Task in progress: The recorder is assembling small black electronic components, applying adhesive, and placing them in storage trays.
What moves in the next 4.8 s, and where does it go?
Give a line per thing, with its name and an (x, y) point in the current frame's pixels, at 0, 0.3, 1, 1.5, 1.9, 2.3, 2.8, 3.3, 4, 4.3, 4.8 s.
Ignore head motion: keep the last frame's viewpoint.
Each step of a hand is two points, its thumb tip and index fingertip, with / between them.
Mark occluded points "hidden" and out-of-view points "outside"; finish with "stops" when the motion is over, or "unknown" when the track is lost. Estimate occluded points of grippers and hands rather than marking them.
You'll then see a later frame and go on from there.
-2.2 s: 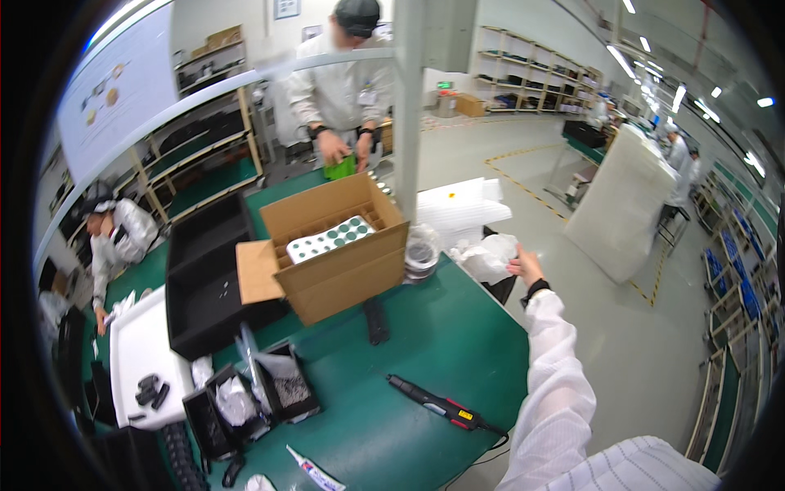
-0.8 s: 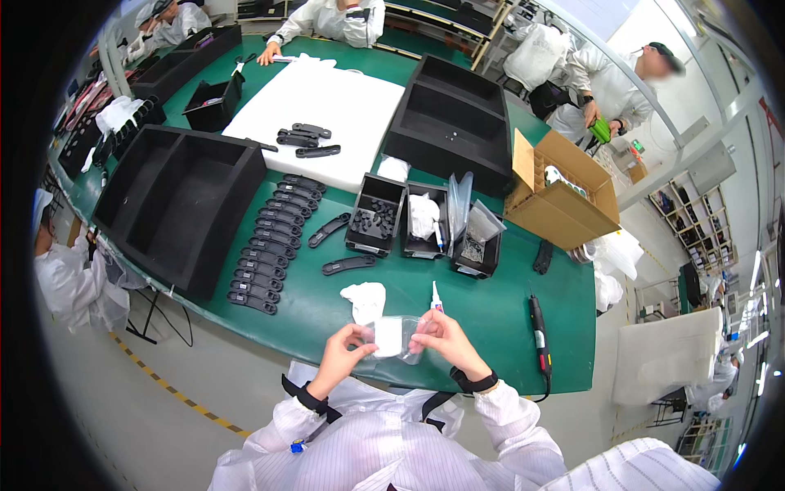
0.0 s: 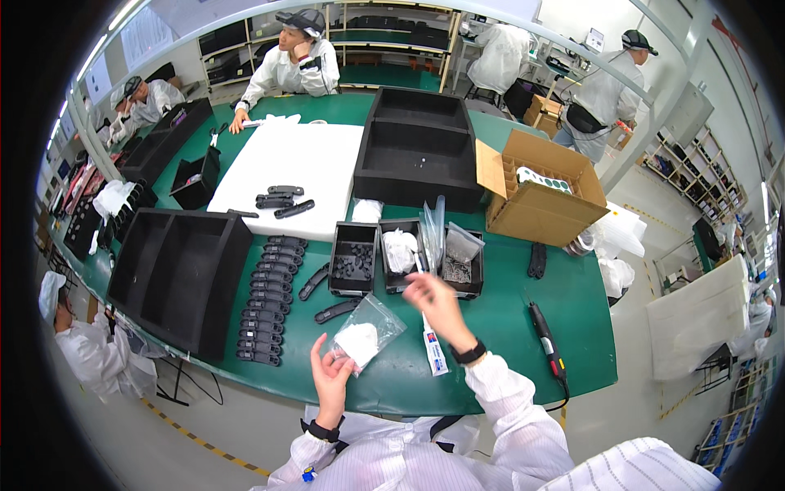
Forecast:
clear flat plastic bag with white label: (367, 331) (405, 269) (418, 223) (421, 219) (428, 217) stops
labeled zip bag of white packets: (367, 211) (367, 211) (367, 211) (367, 211) (367, 211) (367, 211) (367, 212) (381, 237) (332, 346) (348, 364) (370, 379)
left hand: (353, 363)/(325, 334) (354, 354)/(327, 328) (327, 367)/(310, 350) (326, 368)/(314, 355) (325, 369)/(316, 357) (326, 368)/(317, 357) (332, 369)/(325, 359) (325, 363)/(319, 354) (333, 357)/(324, 346) (346, 372)/(336, 358) (366, 398)/(348, 375)
right hand: (410, 297)/(412, 280) (432, 277)/(431, 272) (419, 244)/(436, 225) (429, 230)/(432, 215) (431, 238)/(432, 234) (392, 207)/(397, 199) (377, 215)/(377, 213) (395, 220)/(394, 220) (357, 314)/(349, 308) (372, 345)/(374, 340) (398, 349)/(401, 345)

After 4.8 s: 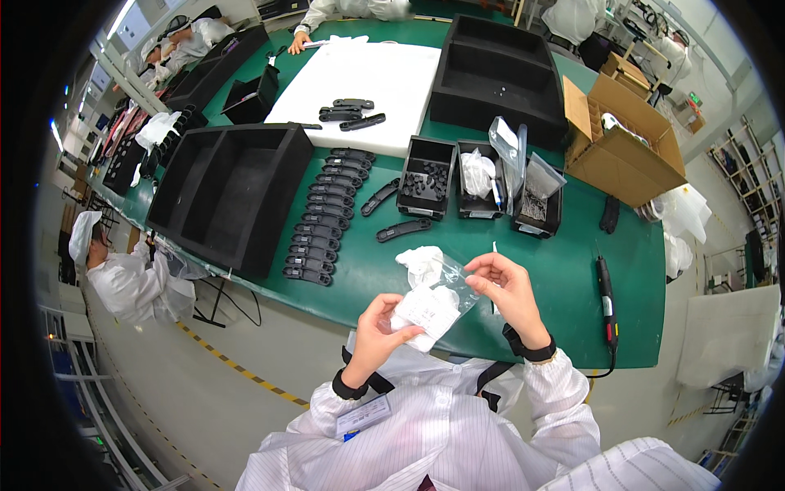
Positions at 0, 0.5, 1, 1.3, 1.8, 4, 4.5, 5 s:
labeled zip bag of white packets: (432, 308) (435, 314) (438, 322) (438, 321) (438, 319) (450, 302) stops
long white wrapper sleeve: hidden hidden hidden hidden hidden (439, 252) (441, 206) (446, 191)
left hand: (422, 330)/(407, 301) (428, 339)/(409, 312) (433, 347)/(411, 318) (434, 344)/(412, 318) (434, 340)/(413, 317) (425, 259)/(423, 246) (419, 197)/(419, 199) (417, 186)/(414, 186)
right hand: (468, 279)/(471, 275) (463, 283)/(473, 281) (466, 280)/(473, 278) (470, 279)/(471, 273) (472, 281)/(477, 274) (447, 243)/(446, 241) (446, 196)/(444, 202) (465, 191)/(469, 191)

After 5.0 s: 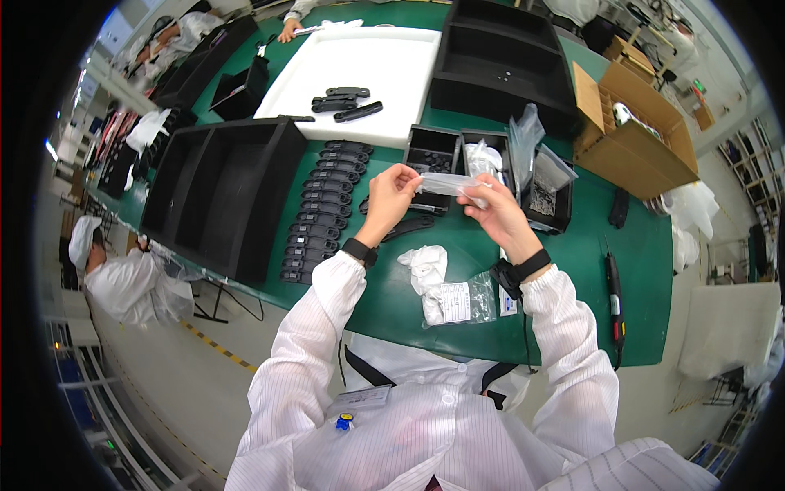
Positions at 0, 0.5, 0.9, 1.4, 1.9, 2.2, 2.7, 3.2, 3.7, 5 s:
labeled zip bag of white packets: (455, 302) (465, 306) (435, 277) (439, 285) (461, 271) stops
long white wrapper sleeve: (449, 185) (475, 182) (485, 182) (486, 185) (454, 168) (439, 176) (445, 170) (410, 142) (410, 117) (455, 124)
left hand: (418, 180)/(414, 180) (457, 326)/(466, 295) (415, 267)/(441, 262) (443, 298)/(447, 264) (455, 276)/(450, 248) (427, 175)/(443, 179) (431, 164)/(444, 170) (392, 127)/(403, 137) (393, 85)/(400, 97) (433, 170)/(431, 166)
right hand: (470, 187)/(474, 186) (496, 181)/(503, 182) (506, 182)/(512, 183) (506, 184)/(512, 185) (471, 172)/(465, 164) (442, 185)/(440, 175) (464, 178)/(462, 174) (454, 166)/(451, 156) (434, 165)/(434, 158) (453, 124)/(456, 116)

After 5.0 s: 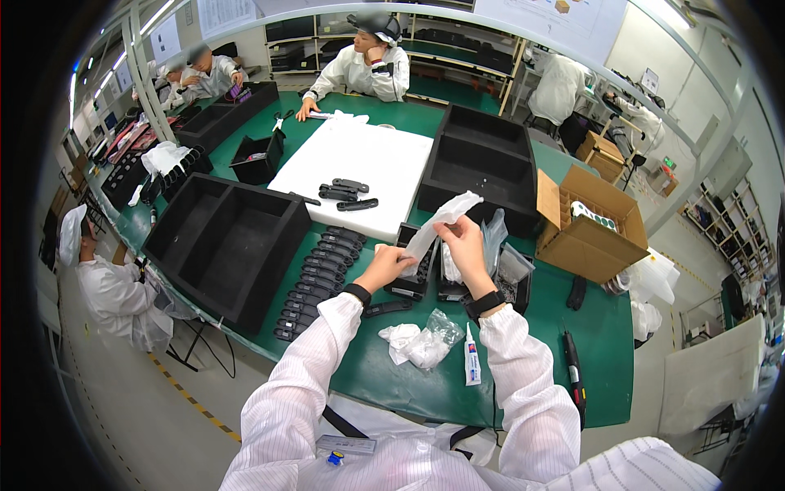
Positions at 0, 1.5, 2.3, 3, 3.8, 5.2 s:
labeled zip bag of white packets: (433, 341) (433, 341) (433, 341) (433, 341) (433, 341) (426, 360)
long white wrapper sleeve: (437, 225) (421, 262) (428, 253) (434, 247) (376, 366) hidden
left hand: (415, 262)/(414, 259) (413, 268)/(412, 267) (414, 272)/(417, 268) (414, 267)/(415, 263) (359, 335)/(365, 326) (424, 377)/(414, 353)
right hand: (435, 226)/(438, 218) (438, 251)/(441, 245) (448, 238)/(444, 237) (461, 232)/(451, 230) (399, 376)/(393, 356) (440, 357)/(445, 354)

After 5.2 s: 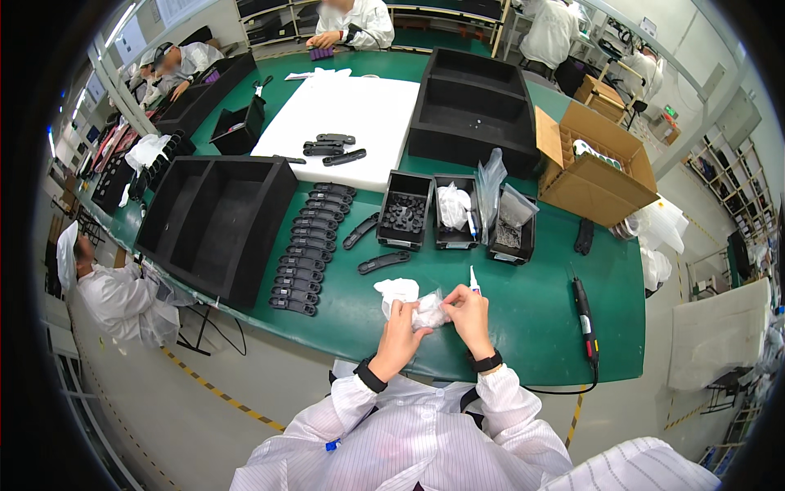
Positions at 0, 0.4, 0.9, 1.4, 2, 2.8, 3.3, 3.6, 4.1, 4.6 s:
labeled zip bag of white packets: (429, 311) (433, 304) (439, 296) (436, 302) stops
long white wrapper sleeve: hidden (451, 294) (464, 283) (471, 277) (409, 214) (410, 198) (412, 203) (408, 202) (417, 191) (413, 190)
left hand: (429, 329)/(416, 303) (429, 327)/(416, 299) (429, 325)/(419, 285) (432, 309)/(426, 272) (407, 219)/(408, 212) (409, 212)/(405, 198) (403, 207)/(404, 197) (406, 209)/(405, 198) (410, 210)/(408, 189) (414, 202)/(408, 197)
right hand: (444, 306)/(449, 302) (464, 289)/(469, 284) (479, 281)/(485, 276) (486, 272)/(491, 269) (432, 197)/(425, 192) (421, 179)/(410, 175) (423, 205)/(431, 195) (430, 205)/(436, 200) (442, 183)/(450, 181) (428, 183)/(435, 179)

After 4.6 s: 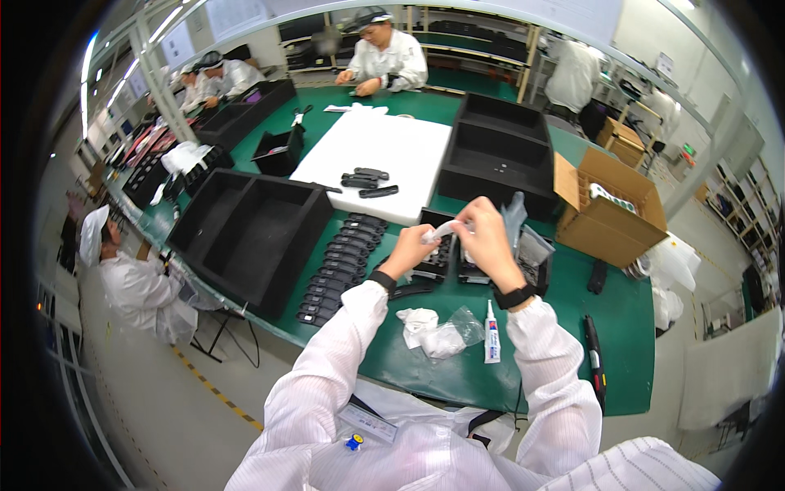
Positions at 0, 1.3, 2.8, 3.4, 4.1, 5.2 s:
long white wrapper sleeve: (442, 231) (454, 232) (453, 222) (466, 225) (473, 231) (475, 241)
left hand: (441, 243)/(436, 237) (439, 250)/(436, 244) (432, 245)/(431, 246) (428, 244)/(430, 246) (431, 238)/(432, 240) (418, 246)/(427, 243)
right hand: (456, 225)/(462, 222) (482, 203)/(485, 208) (473, 211)/(467, 217) (484, 220)/(477, 223) (501, 226)/(495, 226) (514, 237)/(508, 238)

